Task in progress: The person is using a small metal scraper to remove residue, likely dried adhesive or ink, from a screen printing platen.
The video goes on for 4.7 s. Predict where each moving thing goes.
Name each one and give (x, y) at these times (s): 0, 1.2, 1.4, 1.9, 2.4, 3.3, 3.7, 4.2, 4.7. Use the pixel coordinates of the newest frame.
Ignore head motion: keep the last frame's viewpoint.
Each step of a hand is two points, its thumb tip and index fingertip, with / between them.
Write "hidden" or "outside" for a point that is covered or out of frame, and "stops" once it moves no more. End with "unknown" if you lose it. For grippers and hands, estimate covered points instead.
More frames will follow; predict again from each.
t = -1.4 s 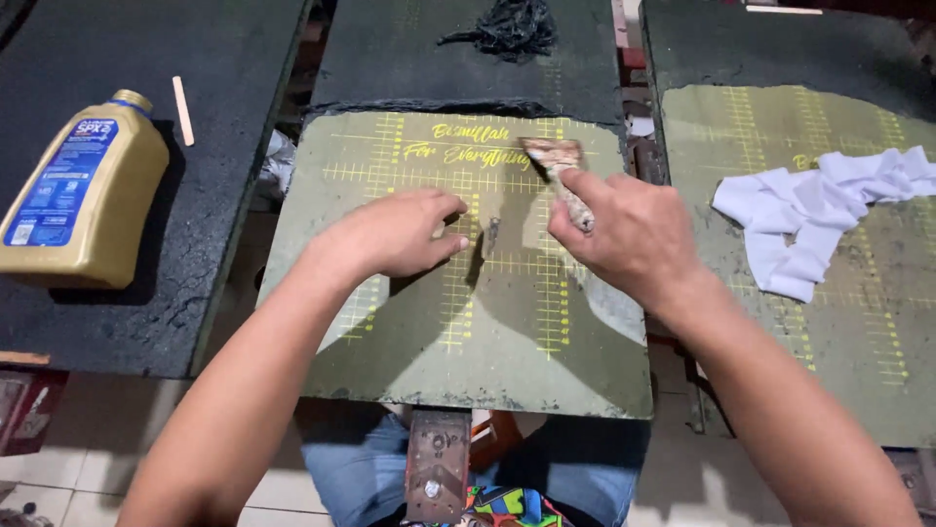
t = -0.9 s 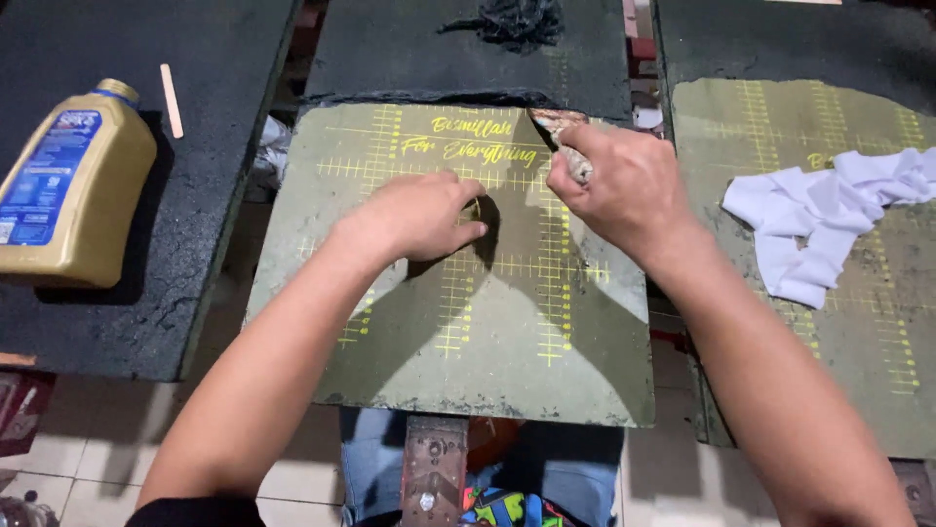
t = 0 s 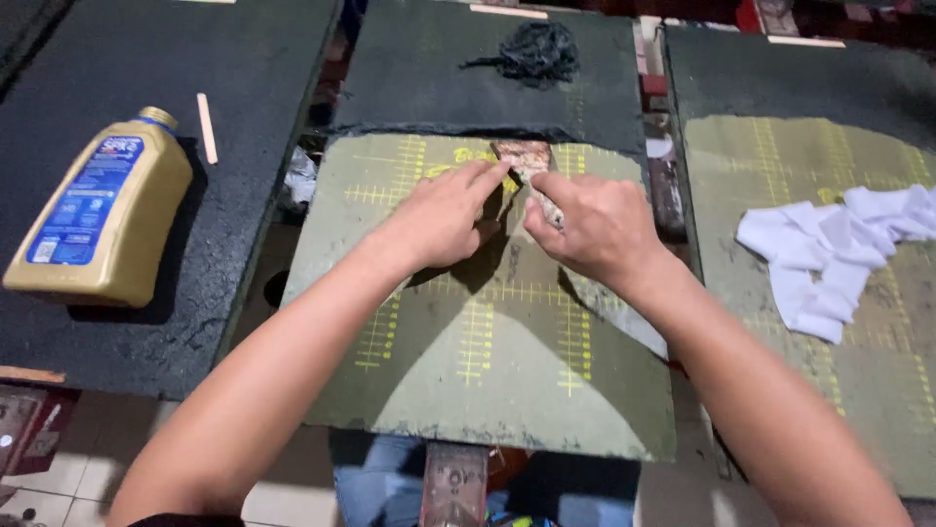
rusty metal scraper with pale handle: (534, 179) (493, 185) (494, 184) (488, 196) (478, 189) (444, 172) (450, 182) (414, 183) (413, 184)
left hand: (494, 225)/(505, 161) (476, 219)/(482, 160) (477, 220)/(479, 161) (471, 217)/(488, 175) (460, 196)/(485, 168) (420, 179)/(448, 153) (427, 188)/(448, 162) (393, 190)/(422, 158) (406, 189)/(430, 152)
right hand: (529, 205)/(534, 183) (484, 230)/(489, 204) (485, 220)/(489, 199) (472, 229)/(482, 204) (468, 229)/(471, 203) (432, 194)/(440, 182) (436, 221)/(447, 196) (389, 220)/(403, 197) (391, 221)/(395, 190)

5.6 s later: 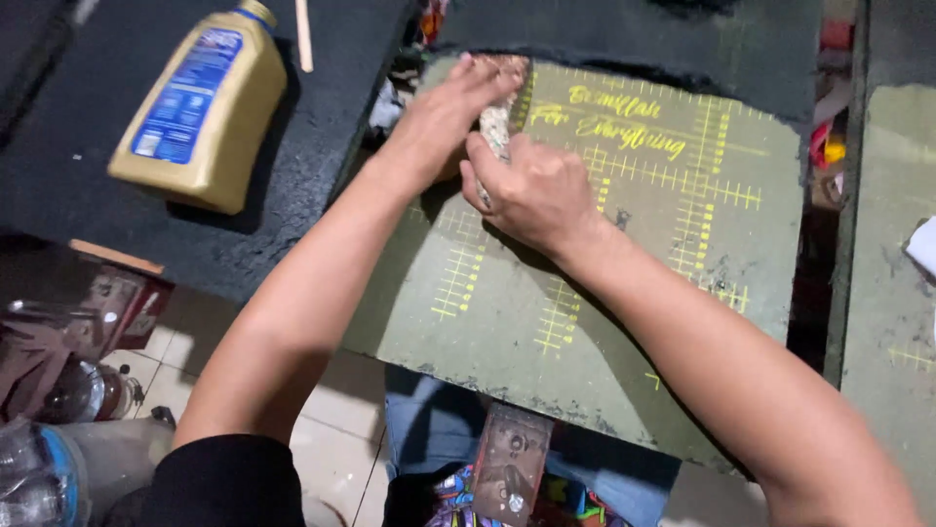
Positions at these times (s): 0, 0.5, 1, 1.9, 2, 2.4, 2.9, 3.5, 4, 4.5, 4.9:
rusty metal scraper with pale handle: (494, 117) (459, 126) (460, 109) (511, 98) (509, 102) (516, 119) (625, 182) (597, 129) (598, 127) (560, 107) (578, 109)
left hand: (491, 111)/(519, 79) (460, 145)/(484, 107) (461, 132)/(478, 96) (511, 114)/(529, 82) (513, 109)/(531, 78) (505, 121)/(538, 91) (586, 164)/(616, 145) (550, 185)/(546, 110) (563, 176)/(548, 99) (536, 150)/(521, 88) (538, 148)/(532, 78)
right hand: (463, 165)/(475, 136) (435, 167)/(444, 138) (442, 142)/(452, 123) (477, 106)/(513, 106) (479, 111)/(513, 108) (485, 161)/(494, 137) (633, 247)/(637, 187) (621, 160)/(612, 141) (618, 169)/(612, 136) (571, 127)/(569, 135) (591, 150)/(578, 125)

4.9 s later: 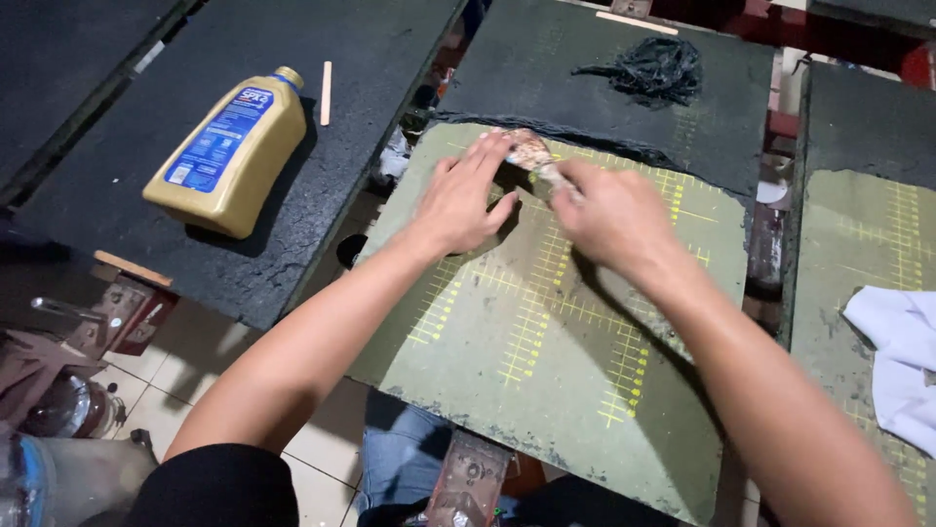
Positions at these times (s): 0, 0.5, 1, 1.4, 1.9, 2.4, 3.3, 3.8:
rusty metal scraper with pale handle: (544, 167) (533, 159) (545, 171) (587, 183) (583, 176) (606, 176) (496, 203) (461, 158)
left hand: (515, 198)/(512, 139) (511, 201)/(524, 158) (506, 206)/(522, 167) (516, 208)/(535, 176) (524, 210)/(538, 149) (557, 193)/(573, 146) (471, 199)/(509, 175) (437, 152)/(444, 146)
right hand: (553, 201)/(546, 180) (524, 176)/(545, 191) (532, 202)/(546, 200) (574, 212)/(597, 215) (565, 217)/(578, 208) (593, 222)/(610, 191) (487, 258)/(488, 220) (452, 190)/(462, 165)

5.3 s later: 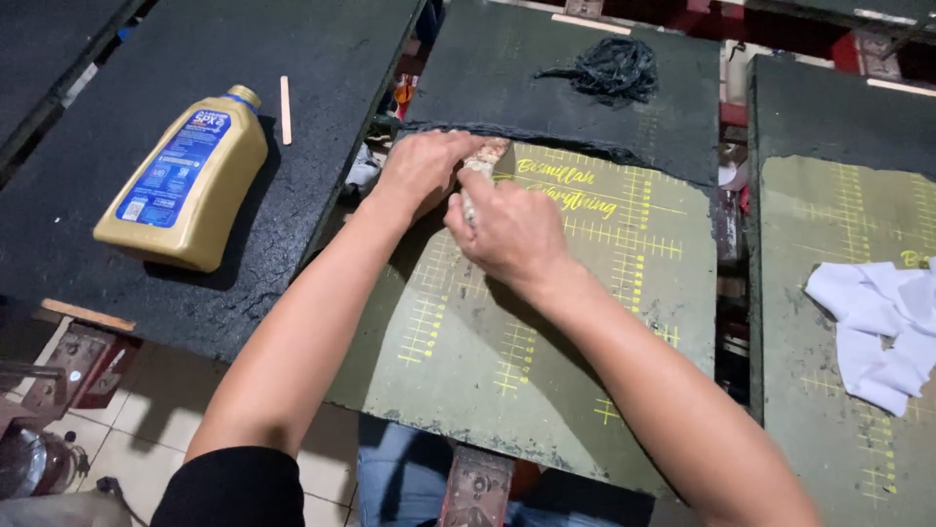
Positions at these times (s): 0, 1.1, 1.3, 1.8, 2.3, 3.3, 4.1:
rusty metal scraper with pale handle: (478, 171) (489, 172) (486, 171) (492, 175) (520, 177) (539, 183) (539, 184)
left hand: (459, 153)/(481, 142) (481, 159)/(500, 145) (476, 155)/(495, 140) (480, 152)/(498, 134) (500, 162)/(524, 149) (513, 169)/(537, 160) (519, 156)/(537, 150)
right hand: (455, 204)/(464, 181) (462, 198)/(474, 182) (462, 200)/(472, 183) (461, 221)/(470, 193) (492, 212)/(505, 190) (518, 220)/(530, 197) (521, 226)/(528, 207)

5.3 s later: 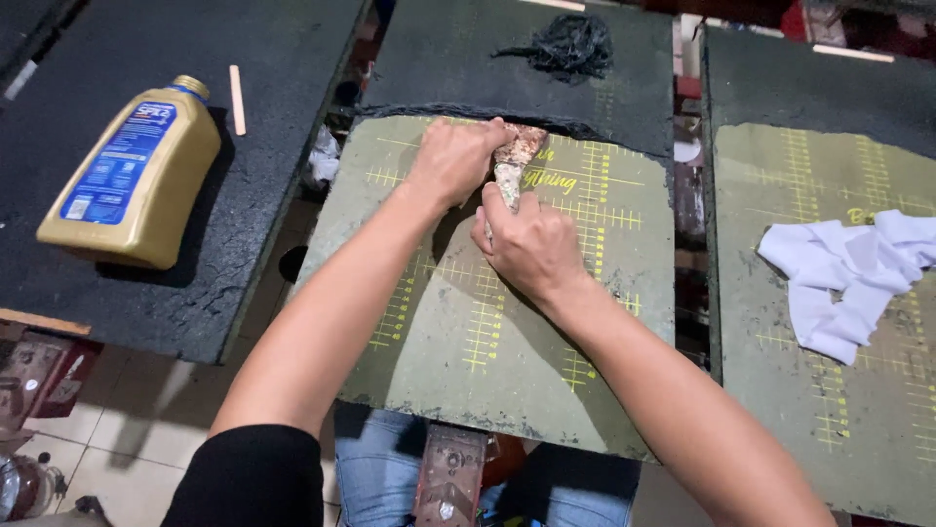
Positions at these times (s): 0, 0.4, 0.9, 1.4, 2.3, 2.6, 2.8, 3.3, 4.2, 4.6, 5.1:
rusty metal scraper with pale handle: (509, 173) (521, 173) (528, 167) (523, 173) (494, 163) (481, 175) (455, 174) (452, 164) (416, 161) (413, 155) (394, 170)
left hand: (491, 137)/(508, 137) (506, 156)/(531, 153) (513, 142)/(516, 142) (517, 149)/(522, 143) (469, 133)/(492, 132) (455, 142)/(490, 137) (431, 152)/(456, 143) (434, 131)/(449, 138) (397, 133)/(411, 138) (393, 128)/(413, 129) (365, 150)/(392, 144)
right hand: (485, 212)/(491, 191) (486, 203)/(508, 200) (502, 201)/(510, 182) (492, 213)/(504, 191) (475, 207)/(481, 181) (468, 218)/(474, 189) (437, 220)/(447, 190) (436, 215)/(438, 186) (396, 196)/(404, 176) (392, 200)/(396, 178) (374, 213)/(383, 191)

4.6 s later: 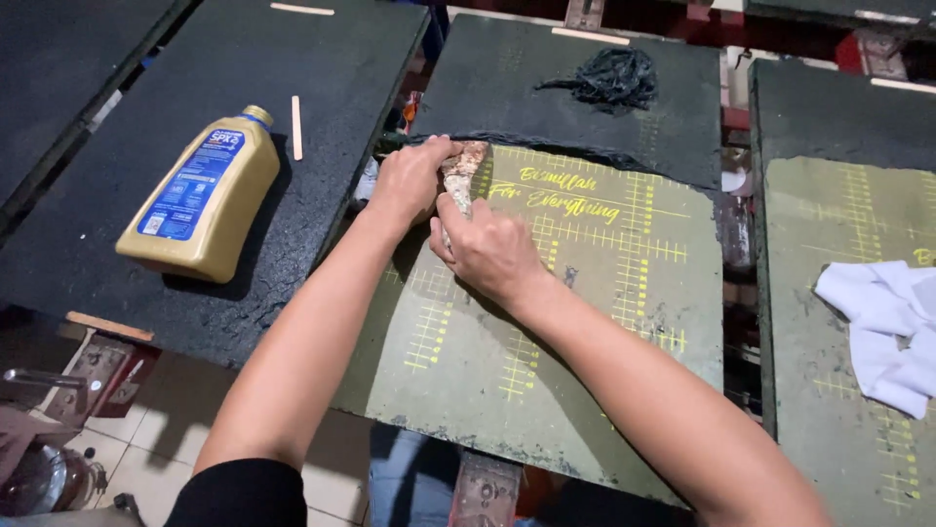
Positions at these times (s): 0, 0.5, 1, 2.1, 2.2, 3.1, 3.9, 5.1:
rusty metal scraper with pale handle: (458, 181) (439, 195) (434, 182) (625, 244) (641, 257) (651, 202) (674, 200) (546, 219)
left hand: (438, 155)/(457, 156) (411, 175)/(437, 170) (411, 165)/(432, 154) (576, 222)/(589, 203) (597, 225)/(608, 205) (607, 201)/(630, 177) (575, 191)/(599, 148) (544, 245)/(569, 207)
right hand: (438, 225)/(442, 203) (420, 237)/(430, 216) (415, 233)/(422, 210) (652, 295)/(647, 258) (657, 318)/(659, 271) (650, 232)/(652, 219) (686, 234)/(692, 220) (523, 279)/(514, 236)

